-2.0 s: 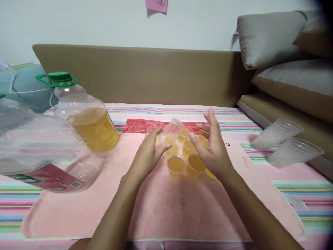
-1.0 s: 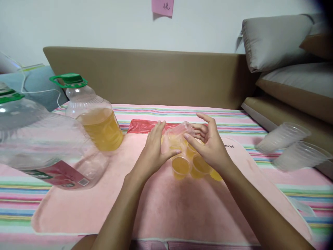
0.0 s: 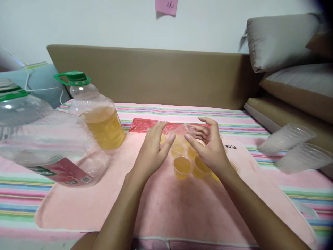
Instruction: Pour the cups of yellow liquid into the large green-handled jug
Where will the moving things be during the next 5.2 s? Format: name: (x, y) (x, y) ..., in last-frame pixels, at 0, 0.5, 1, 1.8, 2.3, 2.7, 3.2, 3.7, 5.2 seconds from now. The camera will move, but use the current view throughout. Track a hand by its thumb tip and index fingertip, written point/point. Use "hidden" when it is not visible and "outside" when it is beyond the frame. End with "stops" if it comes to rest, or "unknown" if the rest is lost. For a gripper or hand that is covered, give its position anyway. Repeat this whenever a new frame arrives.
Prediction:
clear plastic cup: (181, 136) (181, 136) (187, 136) (194, 128) (263, 107) outside outside (324, 148) hidden
left hand: (174, 136)/(170, 123) (178, 144)/(174, 127) (168, 141)/(171, 132) (163, 141)/(167, 132) (156, 132)/(153, 124) (154, 131)/(148, 121) (156, 133)/(149, 123) (156, 133)/(149, 123) (158, 138)/(152, 126)
right hand: (185, 136)/(197, 120) (184, 136)/(194, 120) (193, 135)/(202, 122) (201, 132)/(211, 117) (267, 116)/(271, 114) outside (323, 144)/outside (314, 142)/outside unknown

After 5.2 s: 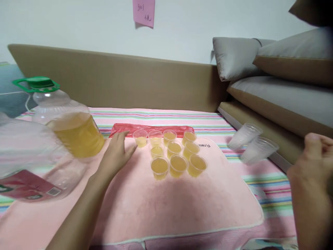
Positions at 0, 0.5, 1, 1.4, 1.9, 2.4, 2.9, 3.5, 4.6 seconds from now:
clear plastic cup: (140, 138) (141, 139) (138, 137) (140, 131) (165, 141) (179, 132) (174, 139) (172, 141) (171, 143)
left hand: (136, 144)/(131, 132) (144, 141)/(133, 126) (143, 137)/(129, 124) (148, 133)/(127, 106) (175, 141)/(151, 110) (131, 136)/(122, 131) (137, 142)/(130, 136) (145, 149)/(151, 141) (143, 143)/(143, 149)

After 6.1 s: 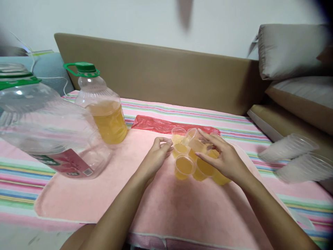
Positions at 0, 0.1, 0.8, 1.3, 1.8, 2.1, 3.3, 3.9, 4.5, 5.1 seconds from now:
clear plastic cup: (197, 141) (197, 141) (198, 132) (196, 130) (194, 131) (194, 130) (186, 123) (187, 125) (194, 131) (191, 139)
left hand: (171, 139)/(170, 142) (171, 139)/(170, 142) (170, 132)/(170, 137) (169, 129)/(171, 132) (169, 128)/(173, 133) (169, 128)/(173, 134) (168, 129)/(172, 134) (168, 128)/(173, 134) (179, 137)/(177, 121) (187, 150)/(186, 131)
right hand: (197, 152)/(197, 129) (196, 151)/(198, 128) (196, 140)/(200, 120) (194, 137)/(195, 120) (192, 137)/(190, 122) (192, 136)/(190, 123) (187, 124)/(191, 112) (188, 126)/(194, 119) (198, 137)/(210, 124) (192, 145)/(202, 130)

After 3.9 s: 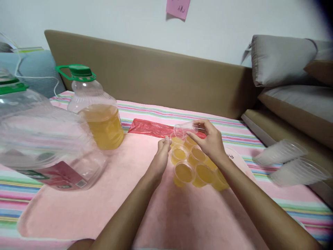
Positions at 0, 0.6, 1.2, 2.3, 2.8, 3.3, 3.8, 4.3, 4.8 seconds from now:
clear plastic cup: (186, 131) (194, 139) (191, 147) (191, 145) stops
left hand: (168, 134)/(172, 140) (179, 145)/(177, 128) (188, 157)/(186, 138) (186, 154)/(183, 136) (185, 153)/(181, 135) (183, 152)/(180, 134) (182, 153)/(179, 134) (184, 153)/(182, 133) (183, 152)/(183, 133)
right hand: (187, 132)/(193, 125) (198, 145)/(210, 131) (193, 153)/(202, 137) (199, 145)/(196, 132) (198, 145)/(195, 132) (197, 146)/(193, 131) (198, 146)/(193, 133) (198, 146)/(199, 127) (196, 150)/(196, 130)

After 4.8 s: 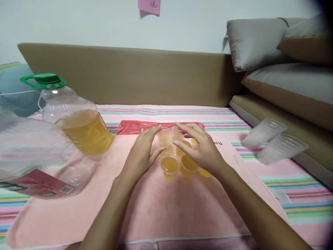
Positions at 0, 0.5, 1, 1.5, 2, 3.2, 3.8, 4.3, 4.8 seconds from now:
clear plastic cup: (169, 138) (172, 136) (177, 136) (188, 126) (309, 107) (301, 137) (293, 138) (292, 143) (289, 146)
left hand: (165, 146)/(163, 128) (151, 133)/(145, 116) (155, 144)/(153, 156) (158, 147)/(153, 157) (156, 145)/(152, 154) (156, 144)/(150, 152) (154, 144)/(150, 151) (154, 144)/(150, 148) (154, 144)/(150, 147)
right hand: (175, 142)/(173, 122) (179, 138)/(180, 124) (184, 140)/(185, 125) (194, 131)/(200, 125) (282, 118)/(295, 113) (293, 129)/(319, 131) (297, 130)/(323, 129) (289, 137)/(314, 133) (284, 143)/(306, 136)

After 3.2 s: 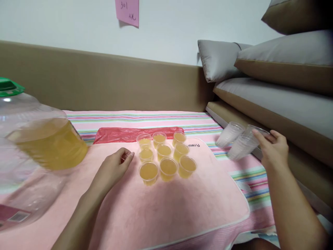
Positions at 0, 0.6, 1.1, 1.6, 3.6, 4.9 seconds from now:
clear plastic cup: (255, 138) (250, 139) (250, 143) (249, 145) hidden hidden
clear plastic cup: (144, 142) (144, 142) (144, 142) (144, 142) (141, 141) (199, 142)
left hand: (134, 153)/(129, 161) (133, 153)/(130, 160) (132, 153)/(130, 157) (132, 153)/(129, 156) (147, 139)/(139, 123) (210, 137)/(199, 116)
right hand: (249, 131)/(266, 132) (251, 133)/(268, 130) (247, 138)/(263, 134) (244, 143)/(258, 137) (265, 125)/(262, 122) (187, 143)/(193, 128)

